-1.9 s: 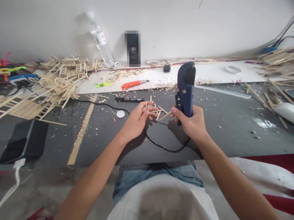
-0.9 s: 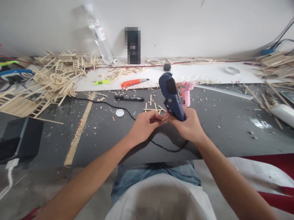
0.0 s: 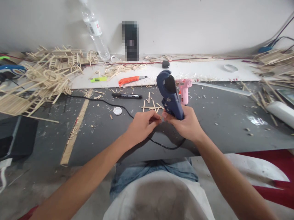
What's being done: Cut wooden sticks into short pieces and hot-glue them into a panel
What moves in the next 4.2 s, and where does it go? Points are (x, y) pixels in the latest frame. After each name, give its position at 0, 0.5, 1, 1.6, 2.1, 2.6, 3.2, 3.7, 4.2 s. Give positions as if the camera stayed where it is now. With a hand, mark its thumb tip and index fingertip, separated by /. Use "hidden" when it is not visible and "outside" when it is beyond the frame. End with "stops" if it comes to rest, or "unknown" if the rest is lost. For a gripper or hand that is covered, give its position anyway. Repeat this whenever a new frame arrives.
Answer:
dark blue cutting pliers: (170, 95) (178, 122) (171, 127) (171, 128) (177, 124) (179, 117) (163, 111) (197, 121) (211, 89)
short wooden stick: (161, 118) (157, 111) (158, 112) (158, 112) (161, 110) (155, 105) (150, 93) (118, 51) hidden
left hand: (160, 121)/(161, 122) (158, 117)/(158, 117) (156, 118)/(159, 118) (157, 118)/(159, 119) (160, 117)/(159, 116) (158, 95)/(162, 104) (151, 89)/(151, 98) (119, 54)/(122, 60) (118, 62)/(119, 60)
right hand: (164, 114)/(166, 116) (177, 133)/(184, 124) (173, 139)/(179, 132) (173, 140)/(179, 139) (178, 135)/(182, 137) (182, 125)/(179, 117) (173, 116)/(175, 117) (197, 123)/(203, 128) (209, 94)/(216, 98)

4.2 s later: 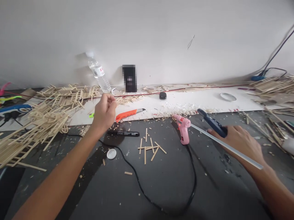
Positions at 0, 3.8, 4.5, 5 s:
dark blue cutting pliers: (212, 123) (222, 122) (221, 123) (220, 125)
left hand: (116, 103)/(116, 101) (137, 142)/(140, 146) stops
right hand: (212, 130)/(220, 132) (216, 121)/(216, 126) unknown

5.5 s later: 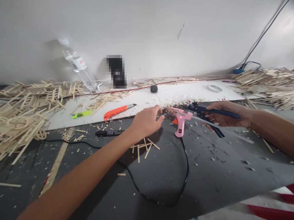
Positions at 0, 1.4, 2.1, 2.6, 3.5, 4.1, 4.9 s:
dark blue cutting pliers: (209, 114) (202, 102) (200, 105) stops
pink hot glue gun: (181, 120) (181, 120) (181, 120) (177, 120) (193, 116) (190, 114) (193, 118)
left hand: (158, 113)/(159, 112) (141, 101)/(139, 98) (114, 122)/(117, 121) (118, 127)/(120, 123) (115, 129)/(117, 124) (124, 132)/(124, 127) (115, 130)/(116, 127)
right hand: (204, 110)/(204, 115) (204, 104)/(207, 98) (176, 138)/(182, 142) (176, 129)/(179, 129) (186, 119)/(188, 115) (182, 118)/(186, 115) (191, 130)/(199, 126)

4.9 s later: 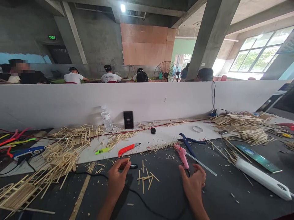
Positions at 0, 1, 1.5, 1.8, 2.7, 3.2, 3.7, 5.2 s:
short wooden stick: hidden (142, 174) (147, 177) (147, 182) (140, 177) (139, 175) (144, 174) (130, 166)
short wooden stick: (155, 177) (156, 170) (149, 180) (149, 183) (142, 175) (141, 174) (145, 173) (131, 165)
short wooden stick: (151, 183) (151, 183) (151, 183) (151, 183) (151, 183) (150, 184) (146, 172) (133, 165)
left hand: (130, 163)/(129, 161) (144, 171)/(143, 167) (150, 177)/(148, 174) (148, 178)/(148, 176) (143, 173)/(142, 170) (143, 172)/(141, 170) (147, 172)/(144, 172) (134, 163)/(133, 162)
right hand: (180, 164)/(187, 161) (160, 176)/(162, 180) (150, 183)/(153, 187) (151, 195)/(145, 173) (154, 178)/(151, 175) (155, 181)/(157, 184) (147, 176)/(148, 178) (150, 190)/(142, 187)

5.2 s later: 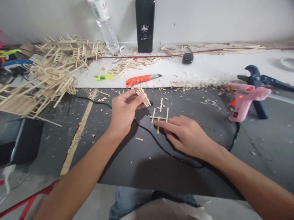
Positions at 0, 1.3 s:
short wooden stick: (142, 98) (175, 116)
short wooden stick: (143, 97) (177, 116)
short wooden stick: (146, 97) (181, 117)
left hand: (148, 93)/(146, 93) (176, 99)/(172, 94)
right hand: (167, 131)/(155, 125) (173, 122)/(174, 107)

